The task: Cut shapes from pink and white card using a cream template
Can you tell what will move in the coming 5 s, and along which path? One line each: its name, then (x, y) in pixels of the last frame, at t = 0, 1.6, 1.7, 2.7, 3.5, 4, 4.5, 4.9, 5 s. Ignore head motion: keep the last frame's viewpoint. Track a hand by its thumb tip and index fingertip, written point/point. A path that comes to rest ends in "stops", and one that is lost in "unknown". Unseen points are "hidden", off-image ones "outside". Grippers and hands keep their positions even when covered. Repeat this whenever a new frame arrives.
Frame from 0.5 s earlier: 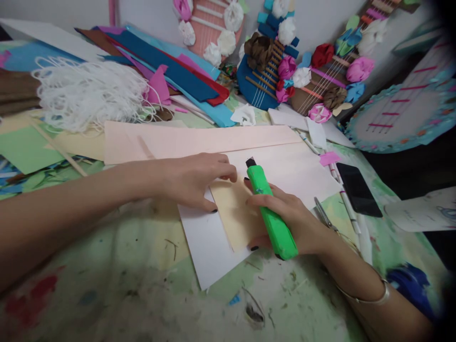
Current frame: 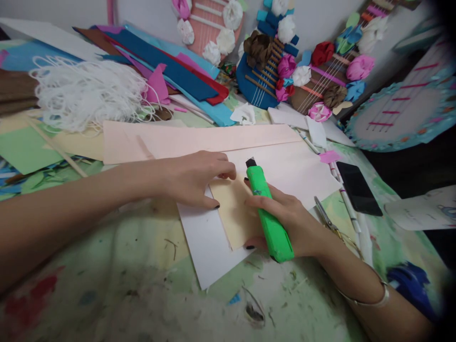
green utility knife: (269, 213) hidden (296, 201) (291, 198) (295, 200) (293, 198) (286, 200) stops
cream card template: (239, 214) (243, 210) (246, 214) (246, 216) (246, 213) (246, 207) (242, 211) stops
left hand: (198, 200)/(212, 183) (202, 203)/(213, 188) (200, 211)/(216, 188) (205, 215)/(217, 189) (196, 211)/(217, 179) (193, 205)/(214, 171) (195, 202)/(208, 180) (194, 202)/(205, 185) (194, 202)/(205, 185)

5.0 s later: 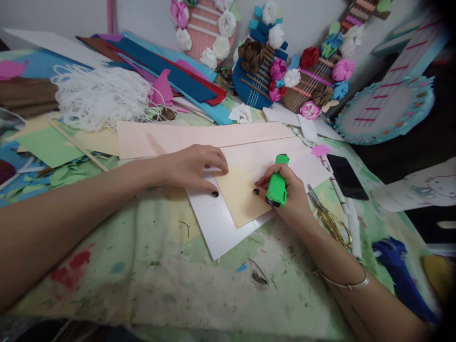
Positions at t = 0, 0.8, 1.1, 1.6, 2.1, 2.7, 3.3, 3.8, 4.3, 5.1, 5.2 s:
green utility knife: (278, 181) (277, 182) (277, 183) (276, 183) (276, 184) (278, 184) (278, 185) (282, 185) (281, 189) (342, 172) (327, 172)
cream card template: (242, 196) (242, 197) (242, 197) (242, 197) (242, 198) (242, 199) (244, 198) (244, 198) (243, 199) (244, 205) (244, 205)
left hand: (200, 189)/(208, 175) (201, 187)/(206, 178) (207, 192)/(204, 180) (212, 197)/(205, 182) (210, 197)/(206, 181) (228, 215)/(209, 184) (229, 217)/(226, 181) (228, 215)/(225, 181) (227, 214)/(226, 182) (229, 218)/(229, 183) (230, 218)/(231, 182)
right hand: (236, 188)/(250, 180) (238, 191)/(249, 180) (238, 192)/(249, 181) (235, 192)/(249, 180) (236, 191)/(249, 181) (236, 192)/(250, 180) (238, 196)/(248, 184) (246, 200)/(252, 185) (246, 204)/(248, 188) (320, 163)/(294, 149) (323, 159)/(288, 150)

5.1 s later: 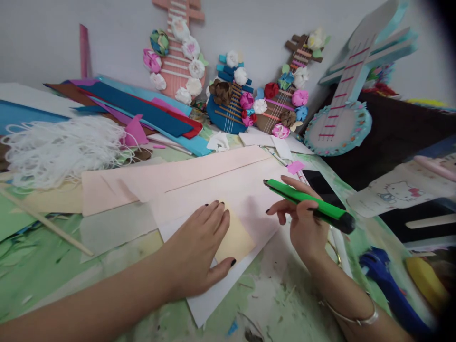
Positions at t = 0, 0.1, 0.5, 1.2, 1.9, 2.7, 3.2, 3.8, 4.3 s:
green utility knife: (308, 202) (296, 201) (278, 207) (260, 215) (259, 218) (260, 218) (260, 219) stops
right hand: (287, 196)/(265, 179) (289, 191)/(260, 179) (243, 200)/(248, 196) (231, 210)/(223, 198) (230, 214)/(221, 200) (230, 215)/(222, 201) stops

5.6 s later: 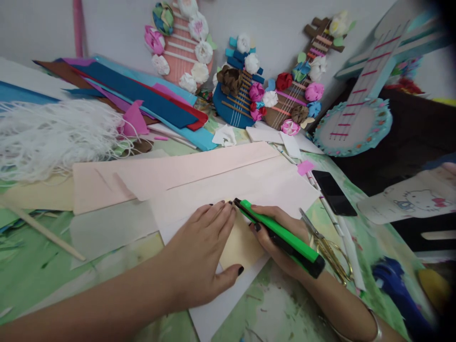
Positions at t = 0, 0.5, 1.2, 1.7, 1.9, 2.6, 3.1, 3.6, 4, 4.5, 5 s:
green utility knife: (279, 235) (279, 236) (281, 239) (283, 239) (285, 241) (286, 245) (289, 246) (294, 249) (296, 251) (299, 253) (302, 254)
right hand: (245, 224)/(234, 210) (246, 225)/(235, 212) (246, 226)/(236, 214) (249, 228)/(238, 216) (251, 228)/(239, 216) (251, 230)/(239, 219) (252, 230)/(240, 219) (255, 231)/(241, 221) (257, 233)/(243, 223) (261, 235)/(245, 226) (261, 236)/(246, 227)

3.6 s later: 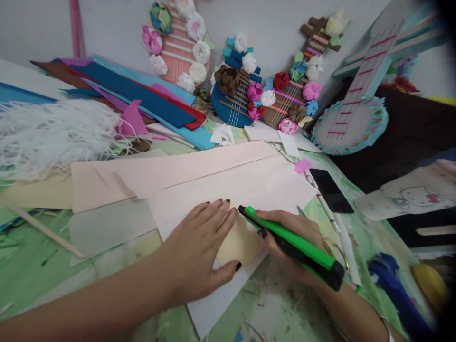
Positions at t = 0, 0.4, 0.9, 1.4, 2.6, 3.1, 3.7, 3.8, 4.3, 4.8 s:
green utility knife: (289, 244) (291, 246) (294, 248) (297, 248) (303, 249) (298, 245) stops
right hand: (251, 228)/(238, 218) (253, 229)/(239, 220) (257, 231)/(242, 222) (257, 232)/(243, 223) (264, 232)/(247, 223) (258, 228)/(244, 218) (256, 228)/(241, 217) (256, 228)/(241, 217) (254, 229)/(241, 218) (258, 230)/(242, 221)

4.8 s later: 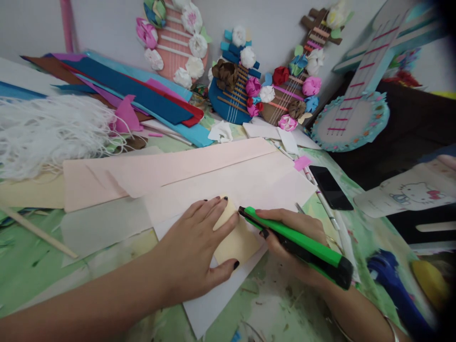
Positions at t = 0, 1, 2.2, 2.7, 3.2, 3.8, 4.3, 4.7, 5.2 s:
green utility knife: (294, 243) (303, 250) (306, 254) (306, 270) (306, 278) (308, 280) (311, 283) (312, 284) (315, 285)
left hand: (214, 261)/(221, 217) (214, 261)/(223, 217) (215, 257)/(224, 218) (214, 256)/(223, 218) (215, 256)/(224, 219) (215, 257)/(228, 225) (216, 259)/(228, 225) (217, 259)/(229, 227) (217, 259)/(230, 229)
right hand: (256, 228)/(240, 218) (260, 232)/(246, 225) (258, 240)/(245, 228) (264, 253)/(255, 237) (267, 255)/(255, 241) (266, 257)/(253, 241) (266, 259)/(255, 243) (268, 261)/(255, 245) (270, 261)/(256, 246)

